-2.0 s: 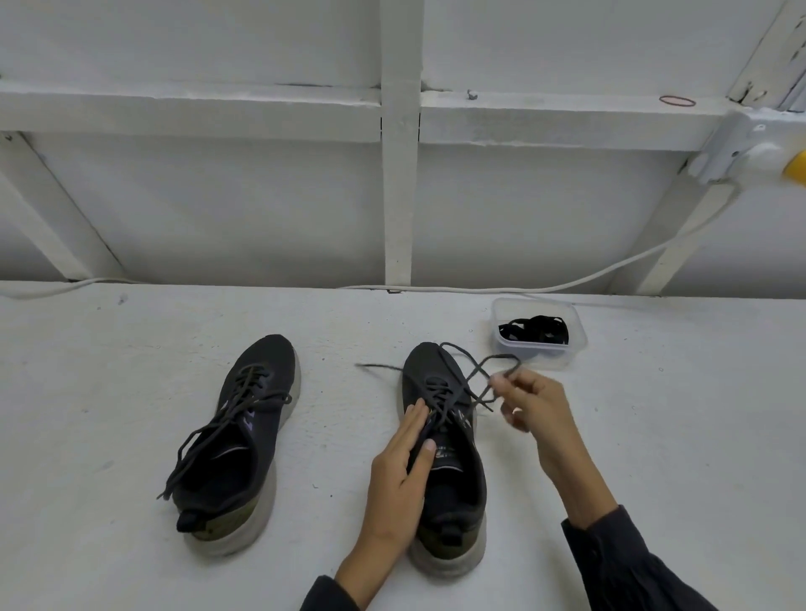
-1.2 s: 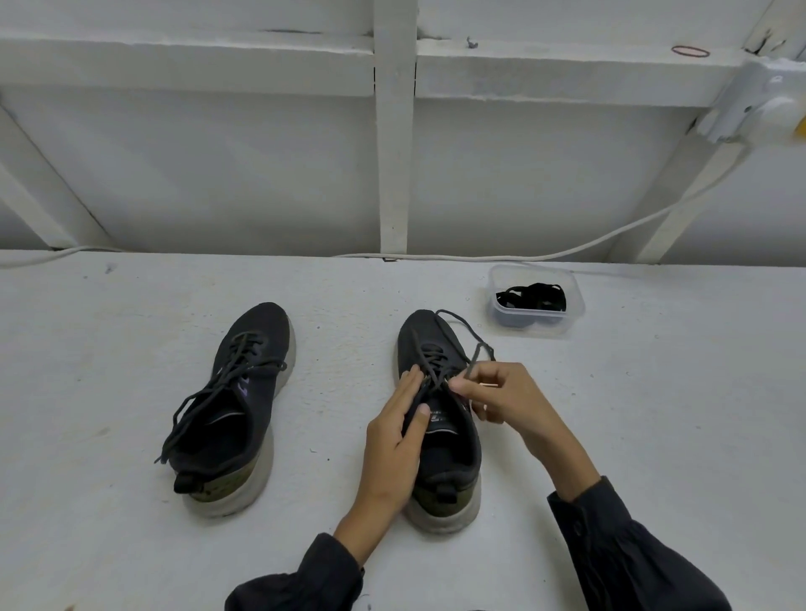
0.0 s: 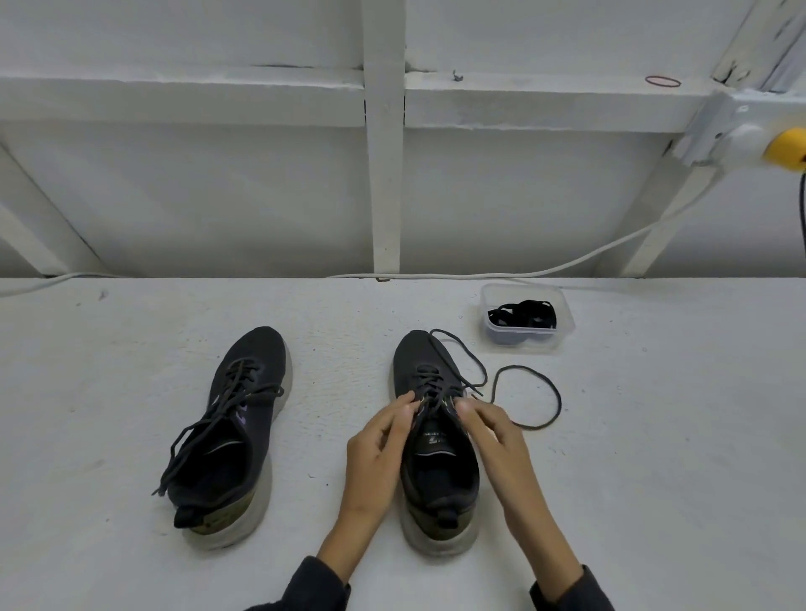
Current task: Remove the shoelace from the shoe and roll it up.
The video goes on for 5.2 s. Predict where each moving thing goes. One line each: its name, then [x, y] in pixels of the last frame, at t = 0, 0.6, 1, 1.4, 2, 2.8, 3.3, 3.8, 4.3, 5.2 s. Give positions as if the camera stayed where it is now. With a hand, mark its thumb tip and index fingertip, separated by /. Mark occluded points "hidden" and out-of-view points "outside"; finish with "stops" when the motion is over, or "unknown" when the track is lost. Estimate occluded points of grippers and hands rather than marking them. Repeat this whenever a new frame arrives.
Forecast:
dark grey shoelace: [469, 384] [466, 390] [466, 391] [467, 390] [430, 388] [439, 390] [437, 390] [438, 391] [434, 389] [429, 385]
left hand: [411, 411]/[422, 398] [414, 375]/[411, 381] [415, 387]/[414, 401] [420, 393]/[413, 411] [357, 352]/[363, 369] [411, 399]/[412, 410] [419, 398]/[417, 413] [417, 393]/[419, 395] [416, 400]/[417, 405] [437, 432]/[416, 382]
right hand: [457, 405]/[448, 402] [437, 410]/[444, 385] [439, 410]/[444, 385] [440, 409]/[441, 386] [440, 409]/[443, 385] [440, 407]/[443, 386] [440, 407]/[442, 387] [441, 407]/[443, 387] [440, 408]/[443, 386] [445, 380]/[448, 386]

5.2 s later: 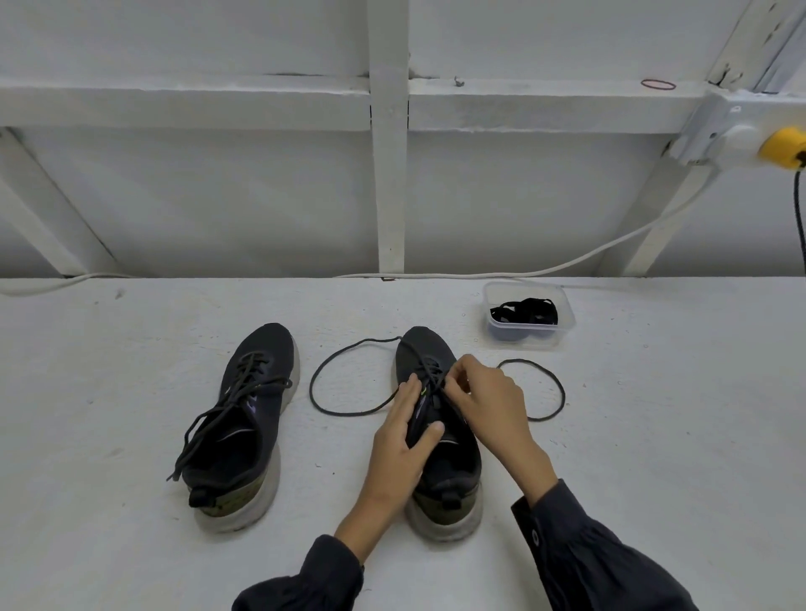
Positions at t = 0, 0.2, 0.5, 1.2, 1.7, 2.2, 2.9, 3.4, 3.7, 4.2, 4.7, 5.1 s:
dark grey shoelace: [432, 378] [431, 376] [431, 377] [431, 373] [434, 371] [438, 373] [455, 373] [460, 375] [461, 370] [461, 367] [458, 365] [465, 365]
right hand: [447, 372]/[451, 379] [446, 366]/[451, 370] [448, 391]/[447, 393] [446, 376]/[451, 381] [442, 388]/[449, 393] [446, 392]/[453, 397] [498, 341]/[497, 349] [479, 349]/[483, 360] [441, 384]/[458, 397] [441, 381]/[457, 394] stops

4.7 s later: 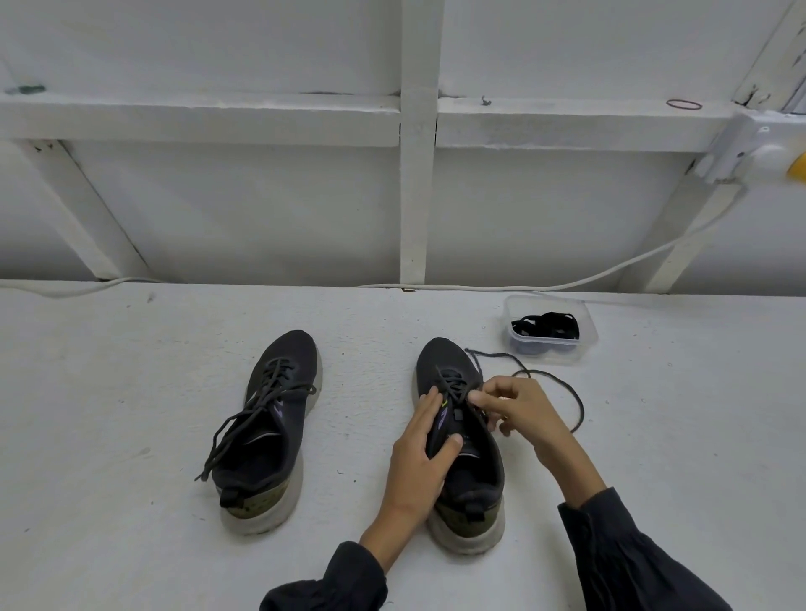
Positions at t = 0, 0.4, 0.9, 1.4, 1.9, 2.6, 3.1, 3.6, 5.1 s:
dark grey shoelace: [481, 377] [488, 377] [504, 386] [497, 391] [498, 388] [493, 383] [491, 382] [482, 379] [458, 380]
left hand: [456, 434]/[439, 387] [456, 435]/[438, 388] [456, 413]/[449, 389] [444, 388]/[441, 394] [443, 394]/[436, 398] [434, 371]/[432, 380] [431, 364]/[428, 379] [441, 372]/[431, 389] [447, 389]/[440, 399]
right hand: [468, 393]/[479, 405] [464, 390]/[475, 402] [487, 391]/[507, 429] [457, 402]/[460, 383] [459, 408]/[472, 381] stops

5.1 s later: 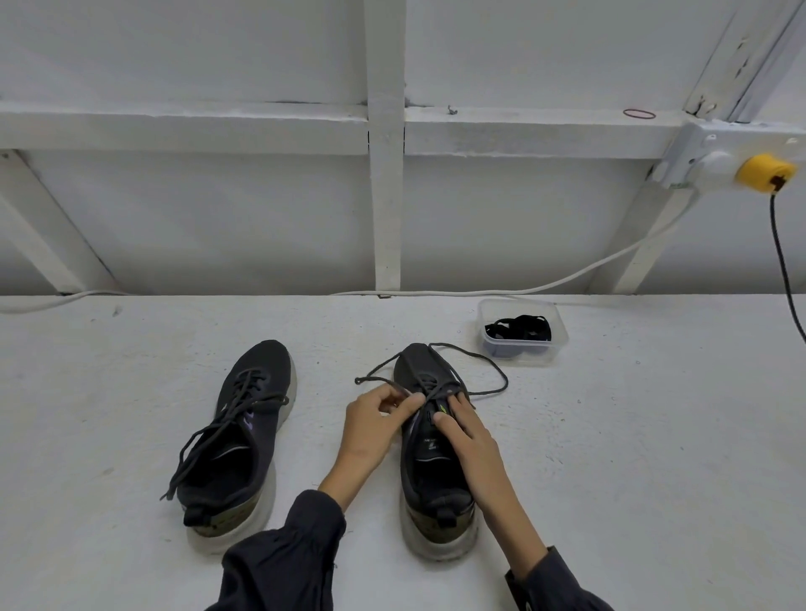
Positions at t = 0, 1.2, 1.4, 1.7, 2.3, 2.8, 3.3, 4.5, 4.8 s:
dark grey shoelace: [432, 384] [419, 384] [423, 386] [423, 383] [424, 371] [423, 370] [427, 374] [444, 377] [434, 378]
left hand: [421, 394]/[414, 404] [363, 365]/[369, 392] [383, 380]/[397, 393] [432, 420]/[412, 380] [424, 418]/[412, 381] stops
right hand: [432, 413]/[445, 386] [442, 402]/[442, 385] [441, 400]/[436, 391] [439, 390]/[440, 396] [439, 392]/[439, 393] [436, 390]/[443, 392] [436, 389]/[446, 396] [483, 338]/[485, 350] [443, 387]/[449, 394]

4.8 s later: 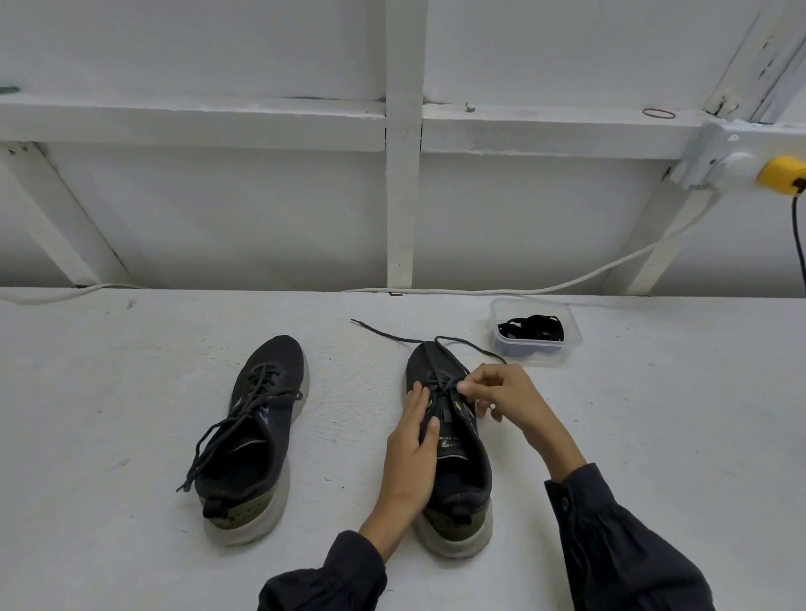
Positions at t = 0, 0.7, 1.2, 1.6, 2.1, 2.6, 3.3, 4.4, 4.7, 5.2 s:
dark grey shoelace: [448, 377] [466, 377] [475, 374] [459, 371] [473, 368] [489, 368] [491, 371] [492, 369] [489, 368] [483, 371]
left hand: [433, 416]/[425, 382] [433, 417]/[425, 383] [434, 417]/[425, 384] [433, 417]/[425, 383] [433, 417]/[425, 383] [437, 415]/[426, 383] [431, 391]/[432, 391] [423, 378]/[422, 382] [430, 375]/[418, 386] [436, 369]/[423, 382]
right hand: [457, 385]/[463, 392] [486, 363]/[486, 369] [492, 355]/[493, 362] [459, 384]/[463, 391] [455, 384]/[466, 397] [503, 356]/[501, 380] [448, 407]/[450, 379] [446, 410]/[457, 380] [445, 410]/[452, 379] [442, 407]/[446, 379]

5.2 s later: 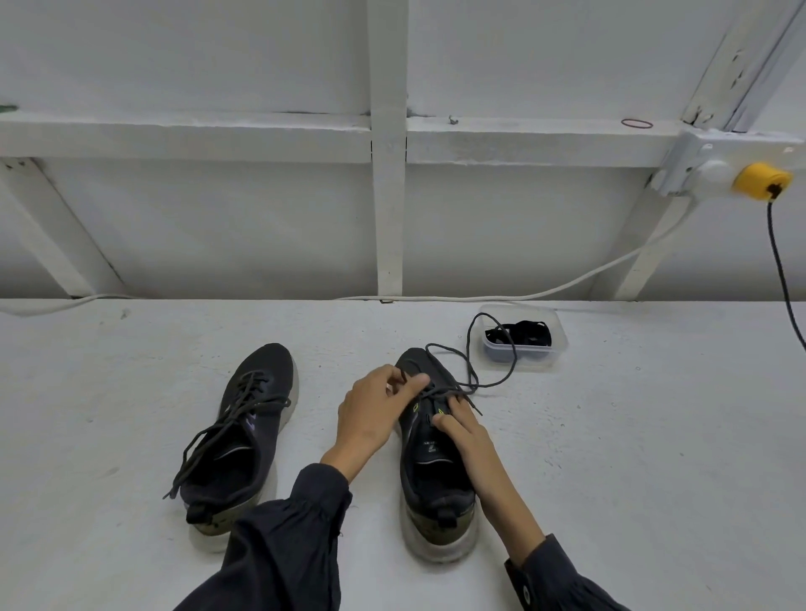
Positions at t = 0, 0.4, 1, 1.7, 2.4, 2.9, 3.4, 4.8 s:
dark grey shoelace: [467, 375] [453, 376] [442, 378] [440, 380] [436, 383] [434, 383] [420, 376] [424, 376]
left hand: [422, 374]/[409, 388] [404, 355]/[396, 372] [408, 368]/[399, 380] [402, 369]/[403, 373] [401, 352]/[394, 362] [401, 358]/[395, 372] [367, 341]/[368, 352] [434, 411]/[407, 371]
right hand: [427, 411]/[433, 385] [429, 412]/[436, 384] [431, 411]/[434, 377] [431, 412]/[439, 378] [430, 411]/[433, 383] [428, 411]/[432, 381] [432, 417]/[440, 384] [439, 385]/[442, 390]

